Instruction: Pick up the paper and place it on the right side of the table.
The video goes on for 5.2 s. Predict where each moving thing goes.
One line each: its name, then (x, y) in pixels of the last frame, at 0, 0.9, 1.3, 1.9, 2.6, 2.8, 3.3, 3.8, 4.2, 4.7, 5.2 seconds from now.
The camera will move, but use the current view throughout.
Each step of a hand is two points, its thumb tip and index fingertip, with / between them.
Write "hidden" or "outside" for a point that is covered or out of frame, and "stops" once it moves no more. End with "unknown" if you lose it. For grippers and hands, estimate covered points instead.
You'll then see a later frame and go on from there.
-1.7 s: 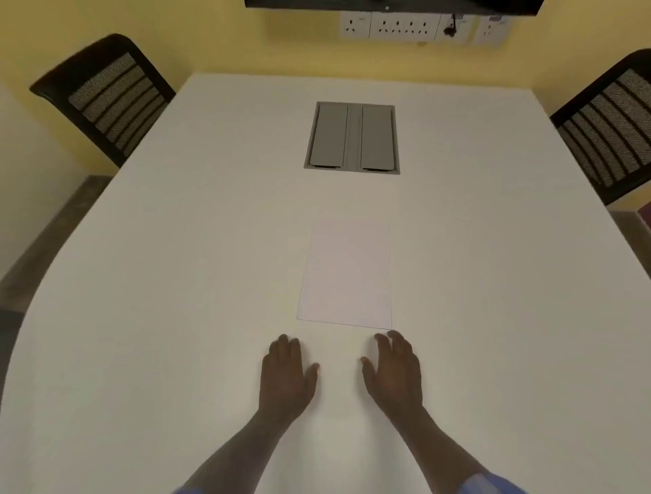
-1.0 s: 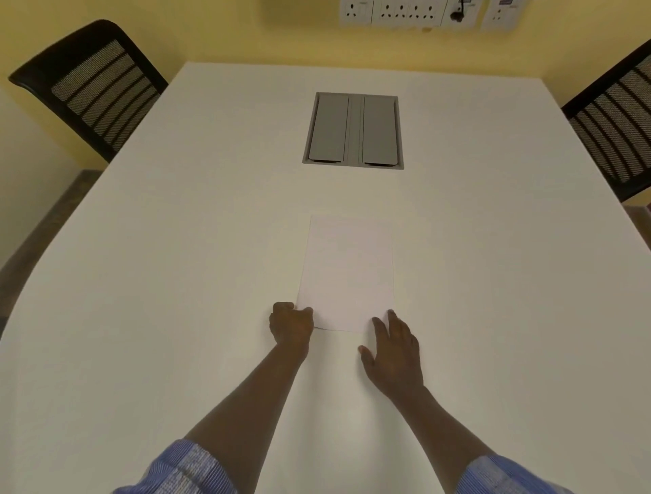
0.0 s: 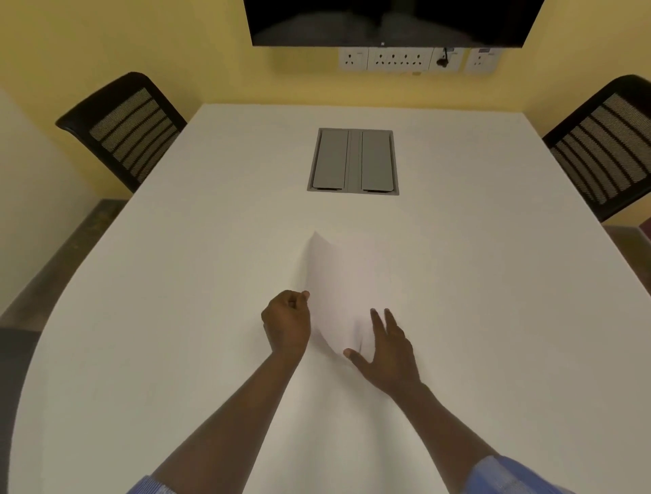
white sheet of paper: (344, 295) (421, 405) (533, 442) (587, 477) outside outside (552, 477) (552, 455) (532, 462) (526, 446) (526, 446)
left hand: (302, 293)/(305, 311) (396, 413)/(393, 399) (460, 444)/(473, 434) (518, 469)/(520, 462) (471, 472)/(459, 456) outside/(469, 451) outside/(511, 475) outside/(523, 459) outside/(499, 473) outside/(482, 463) (445, 454)/(404, 394)
right hand: (345, 346)/(377, 308) (502, 403)/(479, 396) outside outside outside outside outside outside/(612, 475) outside/(587, 483) outside/(562, 477) (482, 454)/(510, 419)

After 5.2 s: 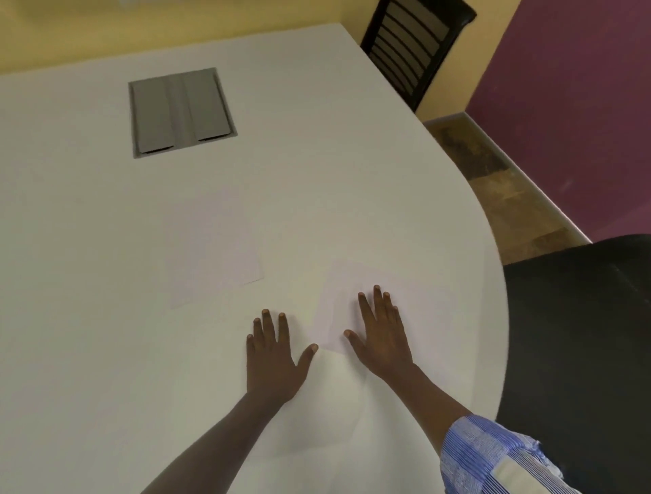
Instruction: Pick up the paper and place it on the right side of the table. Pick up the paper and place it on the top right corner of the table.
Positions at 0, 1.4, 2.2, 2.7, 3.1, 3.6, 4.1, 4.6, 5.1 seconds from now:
white sheet of paper: (214, 247) (202, 244) (199, 246) (191, 247) (155, 249) (229, 312) (496, 343) outside outside
left hand: (312, 343)/(278, 313) (157, 292)/(156, 298) (158, 282)/(157, 300) (138, 290)/(143, 294) (120, 276)/(129, 290) (110, 288)/(85, 252) (403, 337)/(405, 360) outside outside
right hand: (348, 330)/(365, 294) (224, 290)/(235, 261) (222, 293)/(232, 263) (219, 294)/(230, 262) (150, 309)/(169, 260) (220, 302)/(208, 296) outside outside outside

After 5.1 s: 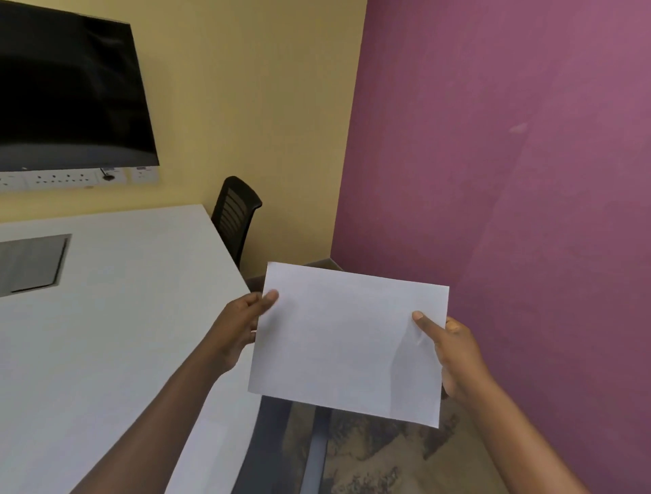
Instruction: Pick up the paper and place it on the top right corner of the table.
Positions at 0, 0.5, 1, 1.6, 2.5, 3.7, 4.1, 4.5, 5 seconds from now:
white sheet of paper: (351, 343) (336, 271) (289, 238) (231, 216) (182, 241) (162, 248) stops
left hand: (277, 291)/(284, 298) (294, 264)/(290, 264) (262, 235)/(256, 240) (205, 221)/(202, 224) (167, 242)/(144, 248) (158, 254)/(131, 254) (160, 246)/(131, 247) (185, 222)/(158, 220) (239, 211)/(212, 207)
right hand: (416, 312)/(413, 313) (377, 245)/(374, 247) (324, 225)/(319, 225) (256, 199)/(254, 201) (200, 231)/(199, 233) (177, 246)/(173, 237) (179, 240)/(175, 230) (192, 217)/(189, 205) (243, 211)/(238, 196)

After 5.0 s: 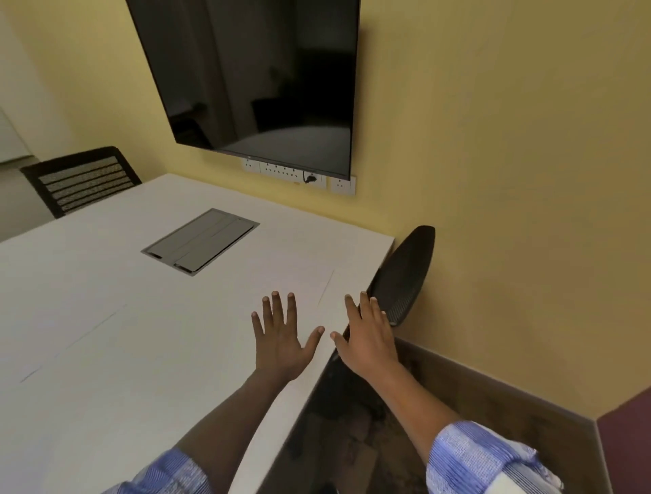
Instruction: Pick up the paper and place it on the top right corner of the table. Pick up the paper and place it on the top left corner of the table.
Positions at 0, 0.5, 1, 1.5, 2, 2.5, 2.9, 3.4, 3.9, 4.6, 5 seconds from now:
left hand: (320, 327)/(289, 294) (267, 403)/(236, 343) outside/(29, 467) unknown
right hand: (329, 329)/(348, 292) (293, 406)/(326, 349) outside outside unknown

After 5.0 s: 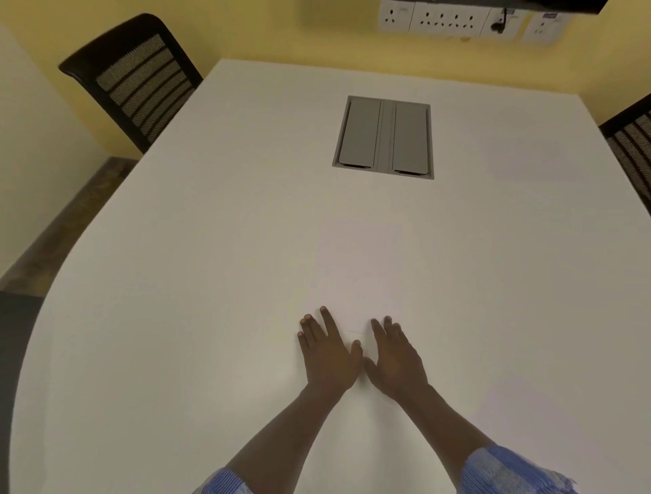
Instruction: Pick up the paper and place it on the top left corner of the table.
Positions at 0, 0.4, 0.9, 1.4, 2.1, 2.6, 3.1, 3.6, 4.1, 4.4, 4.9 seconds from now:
white sheet of paper: (358, 277) (362, 270) (359, 272) (359, 278) (360, 279) (357, 281) (355, 272) (339, 305) (227, 460) outside outside
left hand: (355, 339)/(319, 309) (361, 315)/(321, 292) (320, 297)/(314, 305) (310, 299)/(312, 309) (321, 316)/(297, 315) (305, 322)/(314, 323) (310, 300)/(317, 288) (306, 300)/(306, 294) outside unknown
right hand: (364, 354)/(378, 318) (366, 356)/(379, 317) (364, 351)/(379, 312) (366, 357)/(384, 314) (366, 351)/(380, 311) (370, 348)/(383, 310) (368, 346)/(393, 306) (371, 351)/(372, 318) outside unknown

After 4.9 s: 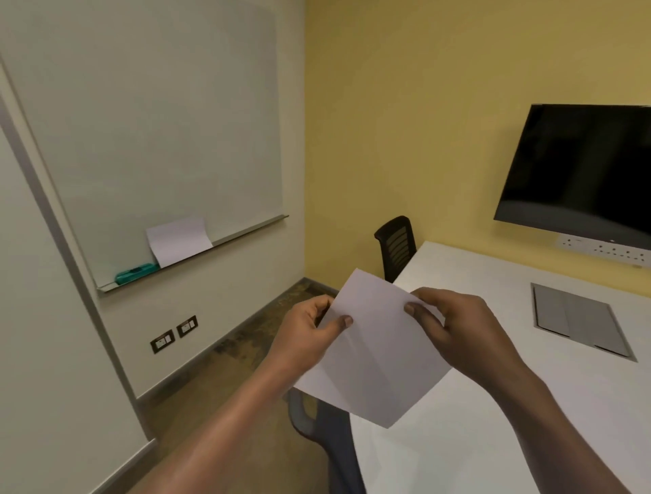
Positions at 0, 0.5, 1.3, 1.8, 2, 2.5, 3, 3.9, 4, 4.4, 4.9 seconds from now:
white sheet of paper: (374, 346) (301, 257) (301, 213) (358, 216) (386, 222) (429, 248) (451, 271) stops
left hand: (351, 315)/(350, 312) (268, 249)/(269, 252) (287, 201)/(289, 201) (350, 204)/(350, 206) (382, 211)/(381, 212) (430, 240)/(427, 242) (449, 268)/(447, 269) (446, 282)/(454, 277) (448, 282)/(456, 276) (456, 283)/(471, 280) (407, 286)/(436, 285)
right hand: (408, 303)/(404, 296) (336, 225)/(333, 231) (313, 224)/(322, 233) (364, 233)/(363, 234) (389, 242)/(388, 245) (431, 267)/(426, 270) (450, 286)/(448, 287) (453, 287)/(448, 288) (452, 285)/(448, 287) (451, 281)/(448, 285) (396, 283)/(396, 290)

